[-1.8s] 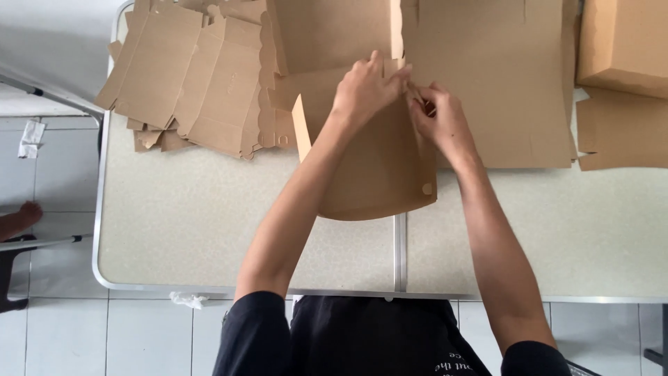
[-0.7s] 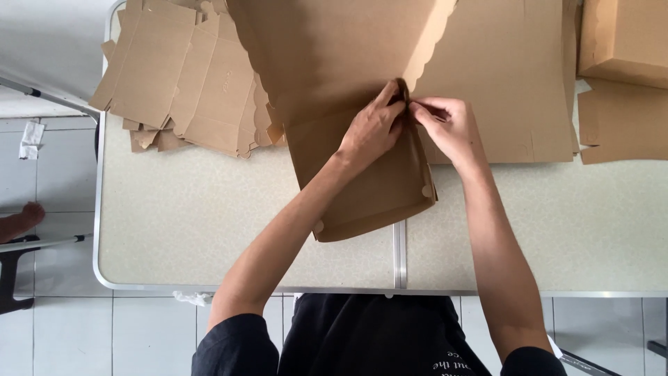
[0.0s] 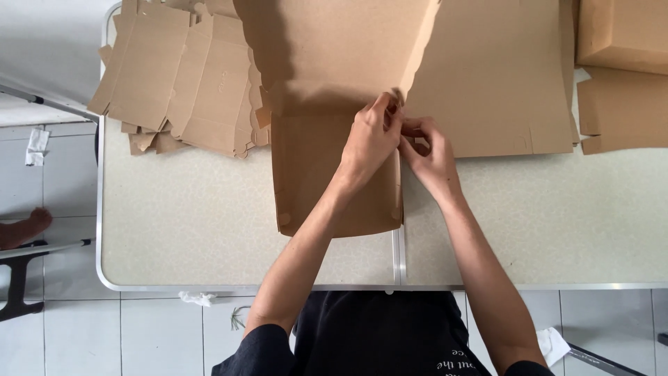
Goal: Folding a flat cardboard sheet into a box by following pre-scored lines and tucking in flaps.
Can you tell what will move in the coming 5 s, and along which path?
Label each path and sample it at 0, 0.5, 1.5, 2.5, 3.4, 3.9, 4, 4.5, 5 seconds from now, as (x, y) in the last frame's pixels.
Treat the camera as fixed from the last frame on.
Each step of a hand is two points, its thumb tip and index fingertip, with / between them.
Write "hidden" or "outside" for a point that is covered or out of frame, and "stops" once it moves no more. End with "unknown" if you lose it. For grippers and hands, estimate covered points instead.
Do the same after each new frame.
brown cardboard clamshell box: (334, 104) (334, 105) (350, 109) (345, 107) (345, 96) (332, 85) (336, 90) (320, 106) (315, 109)
left hand: (401, 112)/(397, 111) (408, 120)/(396, 125) (348, 131)/(372, 110) (346, 83)/(362, 56) (358, 114)/(340, 59) (303, 83)/(320, 66) (307, 95)/(328, 67) (395, 97)/(374, 108) (377, 105)/(374, 113)
right hand: (394, 134)/(396, 124) (404, 126)/(401, 102) (395, 62)/(396, 63) (390, 60)/(374, 68) (401, 68)/(393, 68) (404, 58)/(408, 58) (390, 107)/(402, 72) (384, 118)/(385, 106) (377, 164)/(392, 146)

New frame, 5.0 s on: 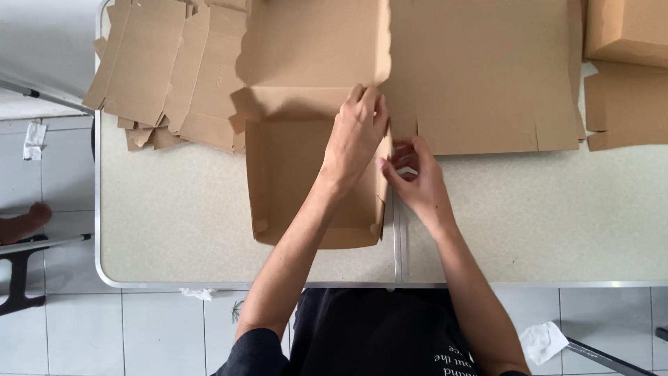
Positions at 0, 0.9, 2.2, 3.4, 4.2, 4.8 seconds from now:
brown cardboard clamshell box: (315, 104) (320, 113) (325, 118) (329, 121) (333, 118) (346, 117)
left hand: (379, 101)/(376, 109) (382, 140)/(379, 138) (391, 138)/(384, 141) (389, 152)/(384, 151) (385, 141)/(383, 150) (401, 147)/(394, 149)
right hand: (379, 162)/(394, 143) (390, 145)/(388, 146) (390, 139)/(393, 152) (390, 144)/(389, 151) (399, 145)/(400, 149) (405, 137)/(413, 153)

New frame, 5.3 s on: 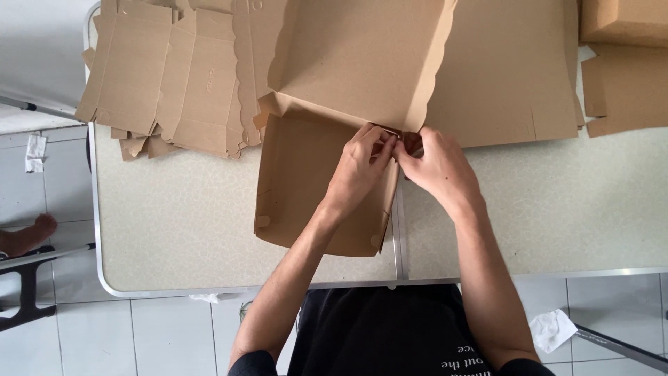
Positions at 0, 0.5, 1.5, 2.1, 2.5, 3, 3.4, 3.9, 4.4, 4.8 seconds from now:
brown cardboard clamshell box: (339, 115) (341, 114) (345, 117) (343, 117) (344, 118) (359, 118) (354, 118) (356, 106) (363, 108) (362, 110)
left hand: (393, 140)/(390, 146) (405, 147)/(403, 149) (375, 130)/(378, 122) (297, 130)/(292, 119) (279, 131)/(289, 137) (296, 145)/(302, 152) (280, 130)/(282, 131) (305, 102)/(285, 103) (303, 111)/(286, 114) (302, 113)/(285, 116)
right hand: (398, 139)/(407, 159) (412, 128)/(417, 136) (420, 145)/(421, 125) (396, 123)/(415, 104) (405, 107)/(413, 105) (430, 91)/(434, 88) (425, 101)/(431, 98) (412, 99)/(422, 105) (424, 98)/(433, 93) (422, 108)/(432, 101)

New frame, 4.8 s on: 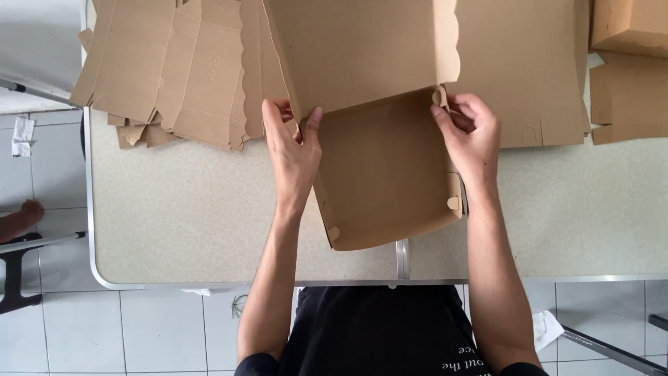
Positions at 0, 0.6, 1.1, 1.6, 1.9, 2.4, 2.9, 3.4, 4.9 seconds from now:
left hand: (313, 109)/(296, 111) (324, 121)/(308, 124) (427, 126)/(403, 125) (425, 92)/(433, 89) (420, 89)/(427, 100) (428, 89)/(429, 95) (428, 86)/(429, 95) (430, 80)/(437, 104) (316, 116)/(306, 88)
right hand: (433, 109)/(444, 101) (445, 104)/(444, 99) (436, 106)/(438, 105) (432, 104)/(433, 98) (428, 101)/(425, 98) (440, 105)/(436, 81) (438, 108)/(437, 97) (438, 107)/(435, 92) (430, 98)/(426, 81)

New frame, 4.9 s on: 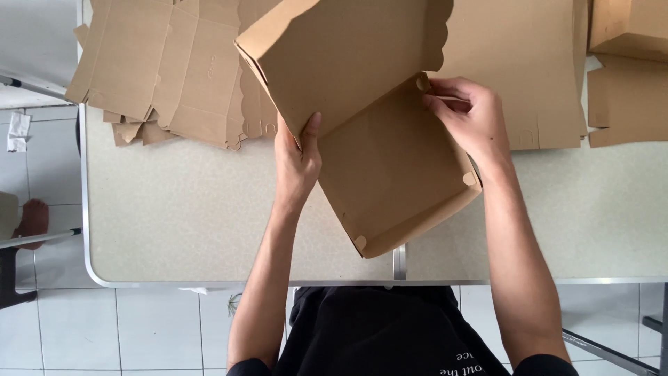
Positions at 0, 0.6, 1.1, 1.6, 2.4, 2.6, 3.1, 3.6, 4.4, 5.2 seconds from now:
brown cardboard clamshell box: (371, 113) (387, 119) (404, 131) (413, 133) (367, 121) (370, 120) (373, 123) (351, 110) (355, 109) (364, 108)
left hand: (313, 116)/(304, 88) (317, 148)/(323, 134) (338, 146)/(337, 131) (354, 151)/(346, 135) (315, 128)/(297, 101) (323, 140)/(307, 112) (330, 157)/(322, 134) (314, 155)/(296, 140) (333, 157)/(311, 135) (339, 158)/(333, 142)
right hand: (427, 100)/(424, 83) (420, 88)/(429, 71) (439, 91)/(429, 96) (428, 88)/(424, 91) (419, 71)/(413, 28) (415, 70)/(416, 19) (417, 64)/(406, 60) (390, 41)/(371, 42) (374, 45)/(379, 30) (398, 39)/(388, 36)

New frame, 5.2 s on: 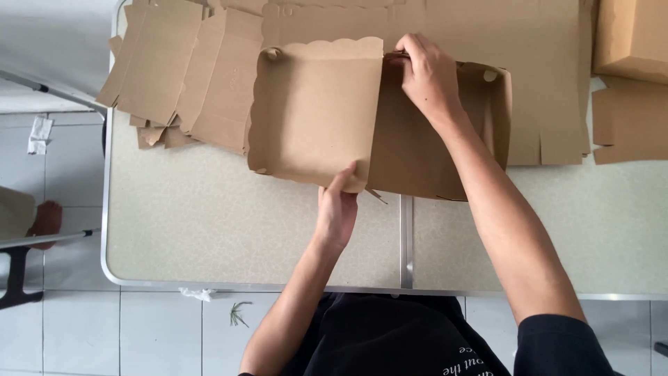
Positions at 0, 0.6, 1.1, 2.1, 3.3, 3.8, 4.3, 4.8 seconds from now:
brown cardboard clamshell box: (378, 120) (368, 100) (366, 98) (367, 106) (376, 94) (374, 96) (370, 93) (364, 98)
left hand: (352, 166)/(347, 151) (350, 153)/(330, 137) (373, 206)/(340, 189) (375, 177)/(367, 183) (413, 150)/(413, 149) (423, 149)/(423, 141) (418, 149)/(418, 142) (414, 150)/(408, 146)
right hand: (411, 57)/(403, 54) (398, 146)/(405, 93) (409, 164)/(396, 163) (449, 156)/(423, 169) (426, 160)/(461, 147) (431, 156)/(440, 149) (425, 156)/(425, 162) (414, 160)/(414, 165)

